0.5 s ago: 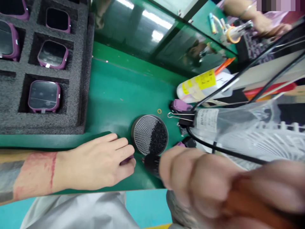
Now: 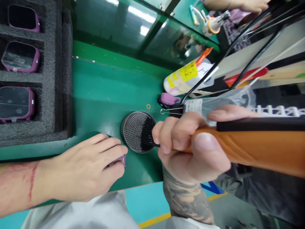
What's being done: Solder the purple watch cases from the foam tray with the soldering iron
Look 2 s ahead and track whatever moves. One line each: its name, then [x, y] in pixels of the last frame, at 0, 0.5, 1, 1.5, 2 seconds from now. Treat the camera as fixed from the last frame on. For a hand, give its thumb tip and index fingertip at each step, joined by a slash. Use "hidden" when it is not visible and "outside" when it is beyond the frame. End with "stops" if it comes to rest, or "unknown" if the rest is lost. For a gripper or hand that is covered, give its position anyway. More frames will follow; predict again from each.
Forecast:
orange electric screwdriver: [234, 141] [236, 166] [191, 174] [178, 185] [224, 143]
left hand: [119, 168]/[119, 168] [119, 164]/[119, 163] [120, 165]/[118, 164] [120, 166]/[113, 168] [111, 174]/[112, 177]
right hand: [197, 132]/[212, 123] [241, 181]/[244, 131] [194, 198]/[203, 172] [142, 206]/[169, 216] [190, 125]/[211, 119]

